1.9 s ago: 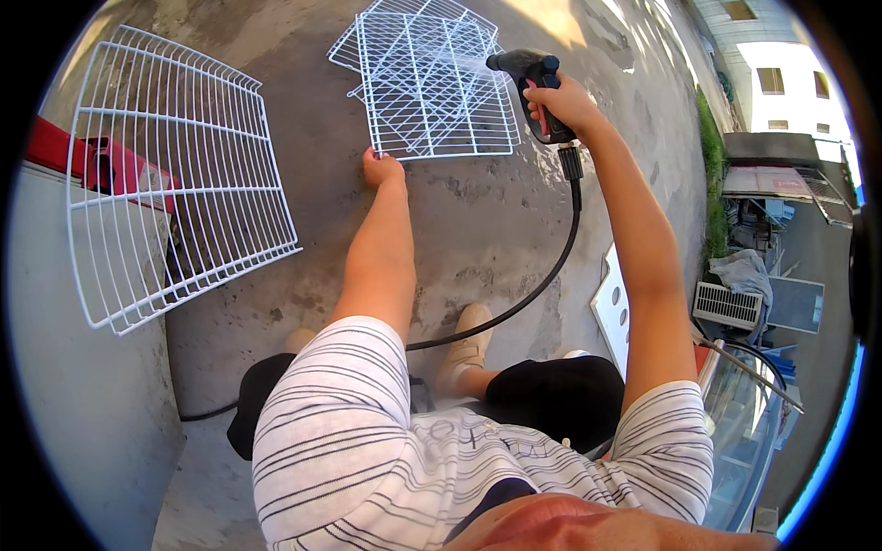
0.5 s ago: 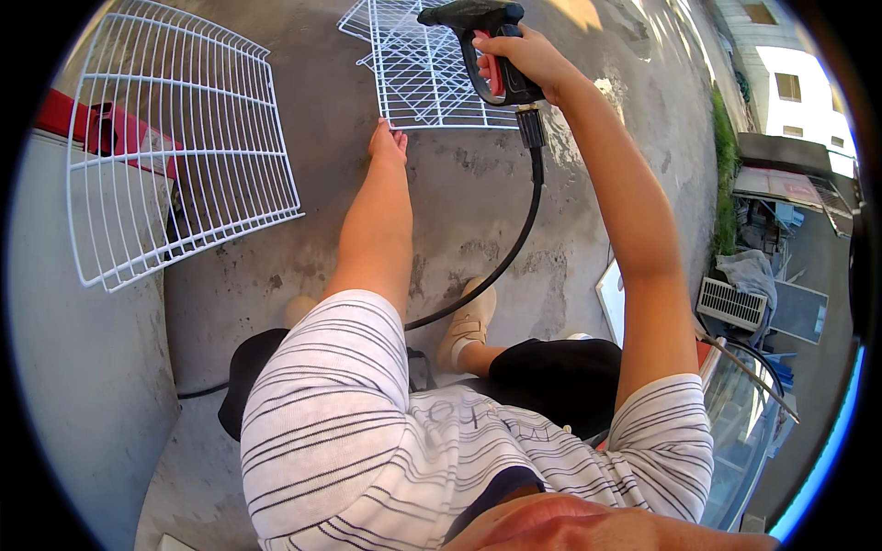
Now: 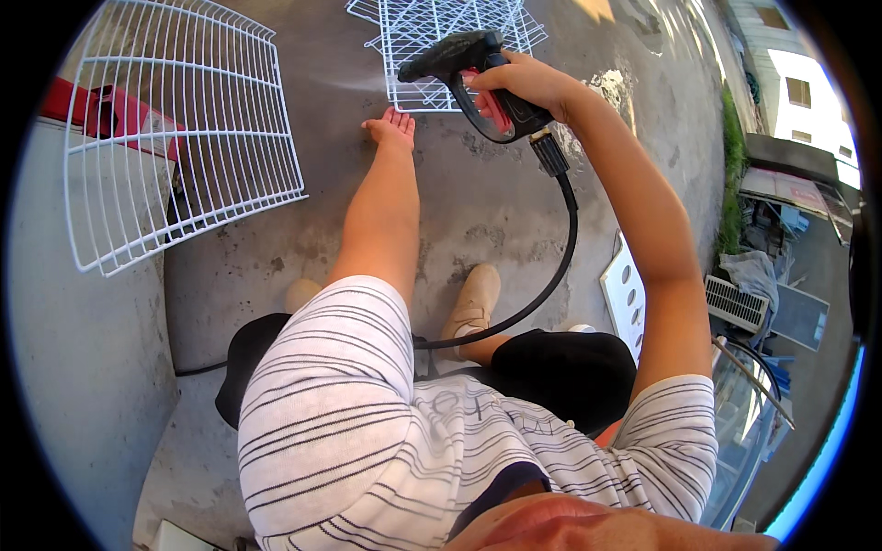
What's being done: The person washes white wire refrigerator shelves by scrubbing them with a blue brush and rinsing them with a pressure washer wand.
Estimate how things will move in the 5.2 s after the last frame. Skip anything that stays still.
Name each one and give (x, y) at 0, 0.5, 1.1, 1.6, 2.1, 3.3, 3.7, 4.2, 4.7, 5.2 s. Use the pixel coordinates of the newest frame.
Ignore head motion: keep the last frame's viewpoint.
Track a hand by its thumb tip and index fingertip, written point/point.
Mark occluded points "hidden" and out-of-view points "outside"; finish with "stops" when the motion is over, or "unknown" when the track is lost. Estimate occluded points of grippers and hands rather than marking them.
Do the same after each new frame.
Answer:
black pressure washer gun: (481, 72) (503, 99) (506, 136) (514, 150) (492, 152) (625, 123) (585, 89) (545, 71) (546, 86) (530, 78)
large white wire shelf: (452, 41) (457, 43) (454, 37) (453, 41) (451, 42) (470, 16) (253, 11) (163, 102) (190, 108) (195, 118)
left hand: (361, 119)/(390, 107) (372, 112)/(391, 109) (389, 102)/(399, 97) (378, 107)/(393, 101) (376, 98)/(396, 92) (439, 11)/(445, 20) (341, 103)/(335, 86) (269, 176)/(257, 164) (290, 154)/(276, 157) (334, 145)/(297, 162)
right hand: (467, 79)/(474, 77) (490, 109)/(495, 111) (504, 172)/(506, 161) (515, 159)/(519, 149) (495, 183)/(503, 176) (614, 128)/(612, 126) (576, 96)/(575, 94) (536, 83)/(535, 81) (541, 99)/(540, 97) (525, 93)/(524, 89)

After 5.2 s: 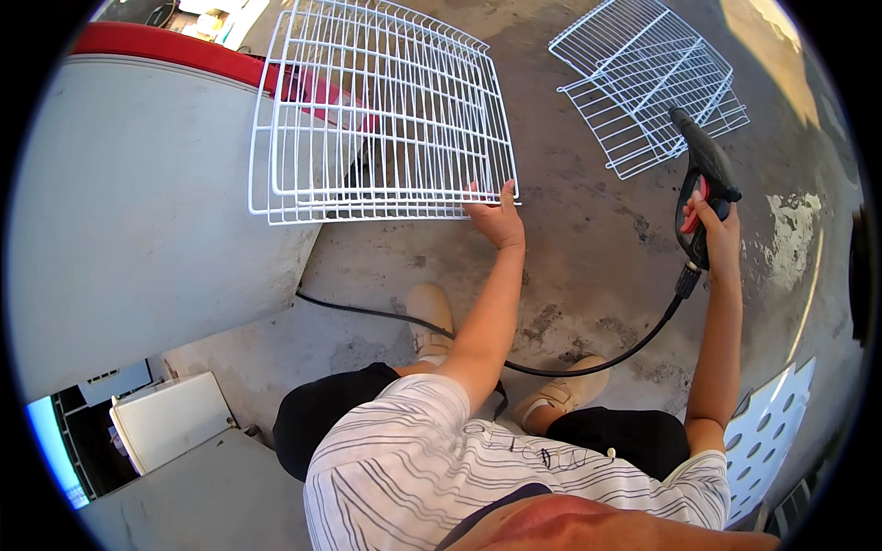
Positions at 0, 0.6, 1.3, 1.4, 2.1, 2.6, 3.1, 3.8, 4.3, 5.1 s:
black pressure washer gun: (707, 175) (705, 172) (693, 170) (692, 173) (720, 221) (720, 275) (656, 212) (647, 190) (669, 237) (724, 168)
left hand: (507, 181)/(470, 183) (430, 194)/(411, 188) (417, 195)/(403, 197) (417, 195)/(409, 209) (590, 182)/(579, 183) (585, 122)/(585, 134) (603, 149)/(603, 152) (579, 137)/(613, 154) (596, 128)/(613, 141) (604, 144)/(608, 152)
right hand: (696, 192)/(700, 187) (692, 188)/(697, 182) (682, 189)/(688, 183) (680, 191)/(685, 185) (705, 234)/(713, 227) (694, 297)/(721, 274) (639, 243)/(666, 202) (636, 203)/(650, 207) (666, 249)/(675, 256) (710, 165)/(722, 173)

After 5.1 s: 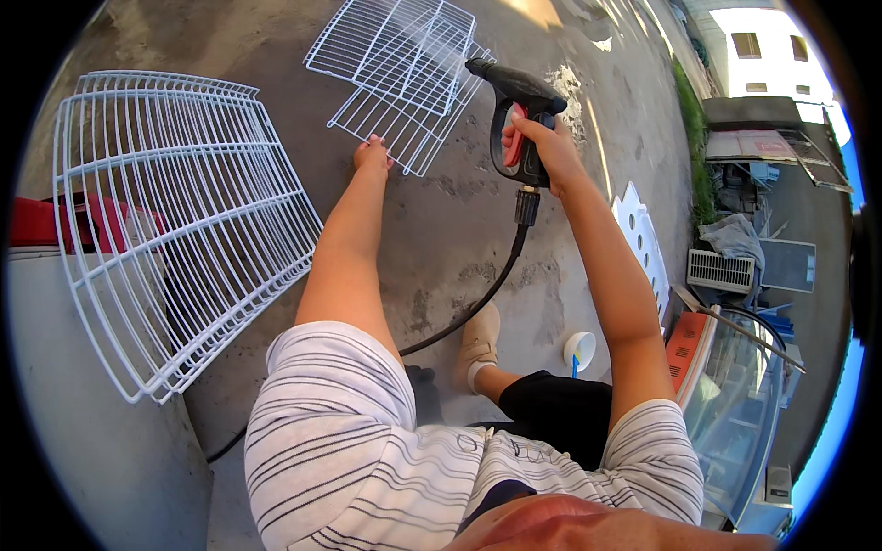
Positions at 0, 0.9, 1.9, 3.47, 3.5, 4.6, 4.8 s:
black pressure washer gun: (526, 109) (458, 161) (546, 157) (497, 179) (492, 188) (469, 205) (510, 164)
narrow white wire shelf: (411, 99) (404, 94) (403, 95) (383, 102) (385, 102) (380, 94) (388, 92)
left hand: (375, 133)/(380, 138) (367, 142)/(376, 143) (363, 140)/(347, 123) (349, 139)/(372, 143) (345, 140)/(372, 142) (310, 146)/(362, 137) (331, 133)/(367, 138)
right hand: (517, 112)/(523, 112) (457, 180)/(463, 173) (531, 180)/(532, 182) (491, 201)/(496, 197) (489, 204)/(493, 202) (472, 221)/(475, 217) (497, 196)/(499, 193)

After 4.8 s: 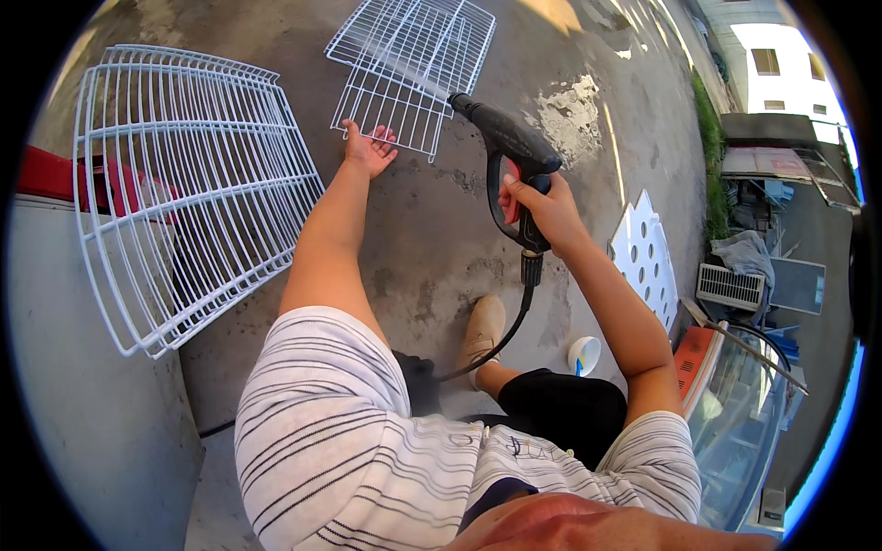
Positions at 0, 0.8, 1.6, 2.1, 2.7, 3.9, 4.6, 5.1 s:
black pressure washer gun: (518, 154) (520, 80) (467, 173) (471, 182) (525, 154) (530, 176) (546, 228) (557, 225)
narrow white wire shelf: (404, 85) (396, 88) (395, 87) (387, 87) (349, 23) (162, 142) stops
left hand: (346, 122)/(381, 129) (369, 134)/(375, 131) (345, 131)/(358, 126) (347, 127)/(354, 125) (328, 32)/(332, 26) (91, 145)/(85, 116) (368, 85)/(372, 92) (368, 80)/(372, 84)
right hand: (504, 185)/(507, 183) (498, 95)/(505, 96) (468, 205)/(470, 201) (475, 213)/(475, 204) (515, 155)/(514, 154) (517, 193)/(521, 178) (536, 253)/(539, 239) (547, 252)/(549, 242)

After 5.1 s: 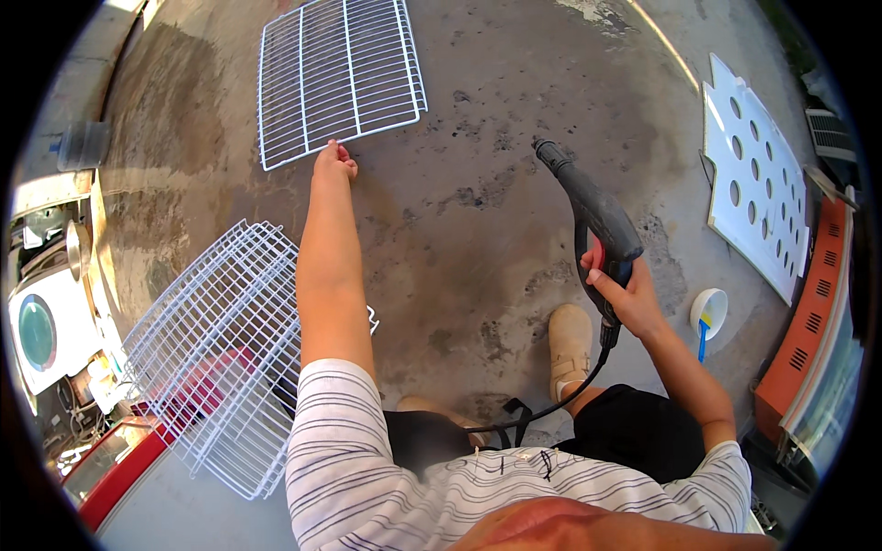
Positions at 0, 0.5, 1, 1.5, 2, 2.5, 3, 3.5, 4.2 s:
black pressure washer gun: (602, 220) (592, 197) (602, 204) (584, 220) (545, 232) (483, 238) (457, 254) (421, 235) (376, 214)
large white wire shelf: (338, 76) (388, 134) (389, 143) (388, 144) (397, 149) (393, 149) (388, 144) (371, 132) (375, 115)
left hand: (332, 139)/(337, 142) (424, 191)/(429, 194) (349, 226)/(338, 213) (349, 233)/(335, 219) (347, 232)/(342, 216) (348, 228)/(350, 221) (347, 232)/(348, 226) (354, 225)/(353, 223) (365, 209)/(363, 211)
right hand: (596, 273)/(599, 249) (582, 235)/(589, 224) (588, 234)/(588, 231) (587, 241)/(586, 234) (553, 248)/(551, 244) (495, 258)/(497, 248) (468, 279)/(475, 262) (433, 285)/(440, 260) (392, 250)/(376, 182)

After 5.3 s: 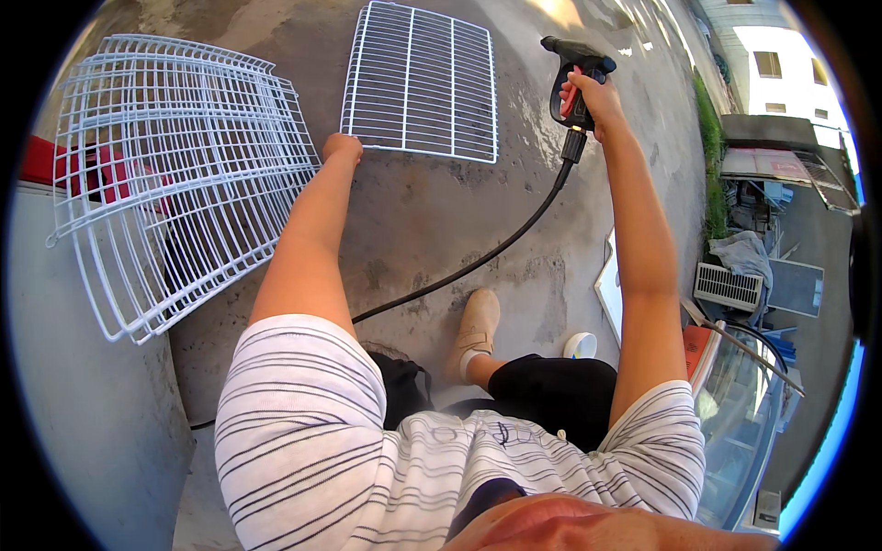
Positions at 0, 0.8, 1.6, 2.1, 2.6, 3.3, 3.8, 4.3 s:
black pressure washer gun: (579, 74) (529, 60) (432, 124) (467, 136) (471, 143) (547, 163) (572, 198) (591, 178)
large white wire shelf: (422, 83) (423, 81) (419, 74) (418, 79) (420, 77) (421, 83) (432, 86) (482, 2)
left hand: (352, 135)/(353, 146) (355, 138)/(356, 146) (353, 149)/(357, 143) (359, 146)/(372, 148) (333, 126)/(351, 125) (365, 126)/(373, 118) (378, 150)/(373, 145) (437, 25)/(436, 31)
right hand: (565, 77)/(567, 78) (519, 81)/(526, 76) (433, 137)/(439, 128) (473, 161)/(476, 154) (475, 183)/(478, 168) (537, 174)/(542, 166) (564, 204)/(566, 203) (581, 185)/(583, 181)

